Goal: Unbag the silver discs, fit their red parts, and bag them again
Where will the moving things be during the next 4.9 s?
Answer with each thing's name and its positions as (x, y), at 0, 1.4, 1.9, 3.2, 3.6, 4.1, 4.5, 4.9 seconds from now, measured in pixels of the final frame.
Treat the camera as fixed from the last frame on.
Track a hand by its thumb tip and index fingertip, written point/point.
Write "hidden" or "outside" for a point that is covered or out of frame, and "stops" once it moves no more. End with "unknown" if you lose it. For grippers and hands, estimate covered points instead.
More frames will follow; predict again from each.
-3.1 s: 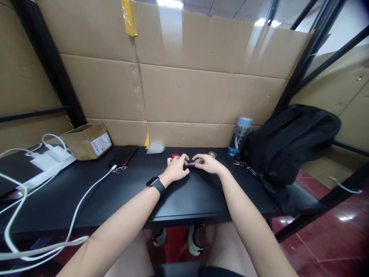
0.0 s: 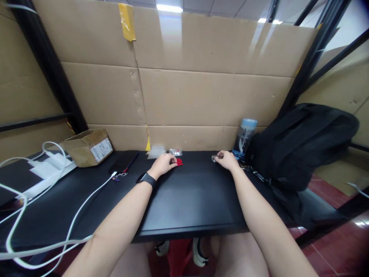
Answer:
silver disc: (215, 158) (189, 156) (189, 156) (199, 174) stops
silver disc: hidden hidden (214, 158) (215, 158) (215, 158) (212, 154) (188, 154) (187, 156)
small red part: (176, 162) (185, 156) (186, 157) (201, 172) stops
small red part: hidden hidden hidden hidden (178, 163) (181, 161) (186, 154) (185, 156)
left hand: (177, 164)/(176, 164) (186, 156)/(187, 157) (187, 154)/(187, 155) (178, 167)/(179, 168) (177, 167)/(177, 168) (178, 161)/(181, 161) (185, 154)/(186, 156) (187, 155)/(187, 157)
right hand: (216, 159)/(217, 157) (189, 163)/(190, 155) (190, 158)/(190, 161) (215, 159)/(215, 157) (215, 158)/(217, 157) (212, 157)/(213, 154) (190, 162)/(190, 152) (189, 163)/(190, 152)

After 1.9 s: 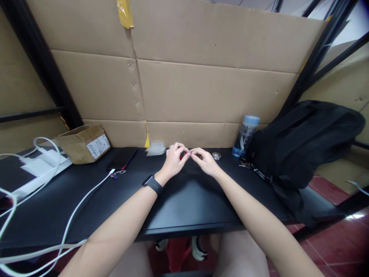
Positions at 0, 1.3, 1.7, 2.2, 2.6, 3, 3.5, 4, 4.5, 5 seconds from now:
silver disc: (190, 153) (200, 171) stops
silver disc: (216, 155) (215, 155) (215, 155) (213, 152) (189, 151) (189, 153) (189, 153) (190, 153) (188, 156) (187, 163)
small red part: (187, 154) (202, 169) (202, 169) (202, 169) (202, 169) (202, 169) (202, 169) (202, 169) (202, 169) (199, 166)
small red part: hidden hidden (178, 160) (182, 158) (187, 151) (186, 153) (186, 152) (188, 153) (190, 158) (187, 160)
left hand: (188, 151)/(188, 152) (179, 165)/(179, 165) (177, 164)/(177, 165) (179, 158)/(181, 158) (186, 151)/(187, 153) (188, 152)/(188, 154) (188, 153)/(190, 154) (190, 154)/(191, 154) (185, 152)/(186, 149) (188, 161)/(190, 162)
right hand: (192, 156)/(191, 158) (215, 156)/(215, 155) (215, 155)/(217, 154) (212, 154)/(214, 152) (191, 159)/(191, 149) (190, 160)/(191, 149) (190, 161)/(192, 150) (191, 158)/(193, 154) (192, 157)/(193, 160) (195, 168)/(197, 166)

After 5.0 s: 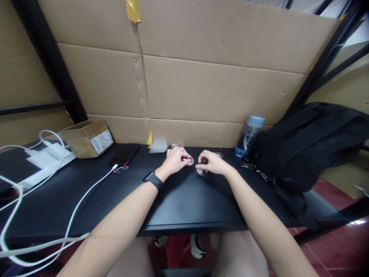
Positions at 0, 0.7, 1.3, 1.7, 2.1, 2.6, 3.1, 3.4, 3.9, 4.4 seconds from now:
small clear plastic bag: hidden hidden hidden hidden hidden hidden (156, 145) (189, 156) (207, 179) (217, 178)
silver disc: (201, 170) (196, 157) (194, 156) (198, 153) (199, 153) (198, 154) (200, 154) (205, 149) (211, 149) (213, 154)
silver disc: (190, 161) (193, 157) (193, 156) (196, 153) (198, 153) (197, 154) (199, 154) (204, 149) (209, 149) (211, 153)
small red part: (202, 164) (198, 158) (197, 156) (201, 155) (202, 155) (201, 156) (203, 155) (208, 152) (214, 151) hidden
small red part: (190, 158) (191, 157) (190, 156) (193, 154) (194, 154) (194, 154) (195, 154) (201, 149) (206, 150) (209, 155)
left hand: (191, 159)/(193, 160) (192, 158)/(192, 158) (193, 157)/(191, 157) (172, 151)/(173, 150) (154, 149)/(156, 149) (155, 149)/(156, 149) (157, 143)/(157, 145) (185, 150)/(185, 150) (202, 176)/(204, 179) (213, 188)/(219, 183)
right hand: (198, 166)/(200, 165) (195, 156)/(198, 157) (194, 161)/(191, 151) (196, 160)/(195, 149) (197, 160)/(197, 149) (197, 160)/(197, 150) (198, 159)/(197, 150) (203, 154)/(203, 145) (207, 153)/(208, 145) (212, 160)/(214, 155)

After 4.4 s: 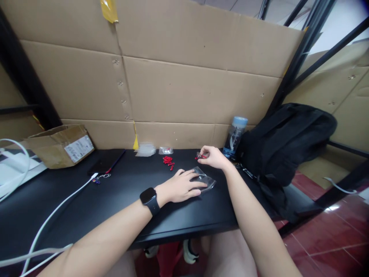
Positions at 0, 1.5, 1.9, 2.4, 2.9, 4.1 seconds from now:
small clear plastic bag: (204, 180) (188, 167) (190, 168) (190, 168) (189, 169) (188, 165)
silver disc: (200, 155) (194, 170) (194, 165) (194, 165) hidden hidden
silver disc: (198, 155) (192, 170) (193, 165) (193, 165) hidden hidden
left hand: (200, 191)/(206, 185) (195, 191)/(200, 181) (194, 192)/(199, 180) (195, 194)/(200, 181) (193, 193)/(198, 180) (182, 168)/(181, 171)
right hand: (199, 162)/(202, 157) (201, 177)/(199, 172) (197, 171)/(193, 162) (196, 172)/(192, 163) (193, 166)/(190, 162) (195, 168)/(196, 170)

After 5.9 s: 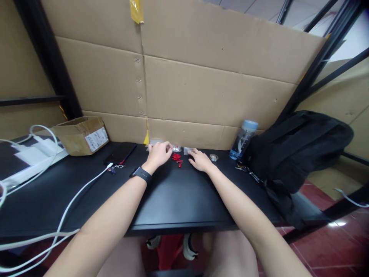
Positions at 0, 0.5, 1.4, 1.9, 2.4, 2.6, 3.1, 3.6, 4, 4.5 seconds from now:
silver disc: (214, 157) (214, 157) (210, 159) (195, 152) (188, 151) stops
small red part: hidden hidden (182, 158) (187, 155) (186, 152) (185, 151) (184, 148) (185, 147) (186, 150) (188, 149)
left hand: (171, 150)/(172, 150) (179, 161)/(181, 162) (179, 159)/(179, 159) (184, 152)/(184, 155) (183, 151)/(184, 152) (184, 150)/(185, 152) (186, 150)/(186, 150) (186, 150)/(186, 146) (185, 151)/(186, 150) (185, 150)/(186, 150)
right hand: (189, 160)/(188, 155) (206, 158)/(206, 152) (208, 162)/(208, 155) (193, 158)/(194, 148) (186, 159)/(187, 147) (186, 158)/(187, 146) (185, 157)/(188, 145) (187, 157)/(190, 145) (187, 157)/(189, 145) (190, 150)/(189, 153)

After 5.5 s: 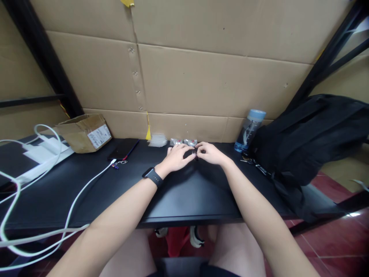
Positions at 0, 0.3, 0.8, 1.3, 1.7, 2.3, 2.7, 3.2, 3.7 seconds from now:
silver disc: (195, 155) (196, 158) (193, 163) stops
silver disc: hidden hidden hidden (210, 152) (209, 155) (209, 154) (199, 152) (195, 150) (195, 148)
small red part: hidden hidden (184, 160) (184, 156) (187, 152) (187, 149) (189, 149) (192, 149) (193, 147)
left hand: (193, 155)/(194, 151) (191, 161)/(192, 157) (181, 159)/(182, 161) (184, 155)/(184, 158) (187, 150)/(186, 153) (186, 149)/(186, 151) (188, 149)/(189, 150) (194, 153)/(195, 153) (195, 149)/(195, 149)
right hand: (197, 154)/(198, 158) (200, 152)/(200, 156) (203, 153)/(203, 153) (211, 156)/(209, 150) (209, 156)/(209, 152) (211, 159)/(210, 152) (201, 154)/(202, 151) (199, 152)/(199, 149) (197, 149)/(197, 147)

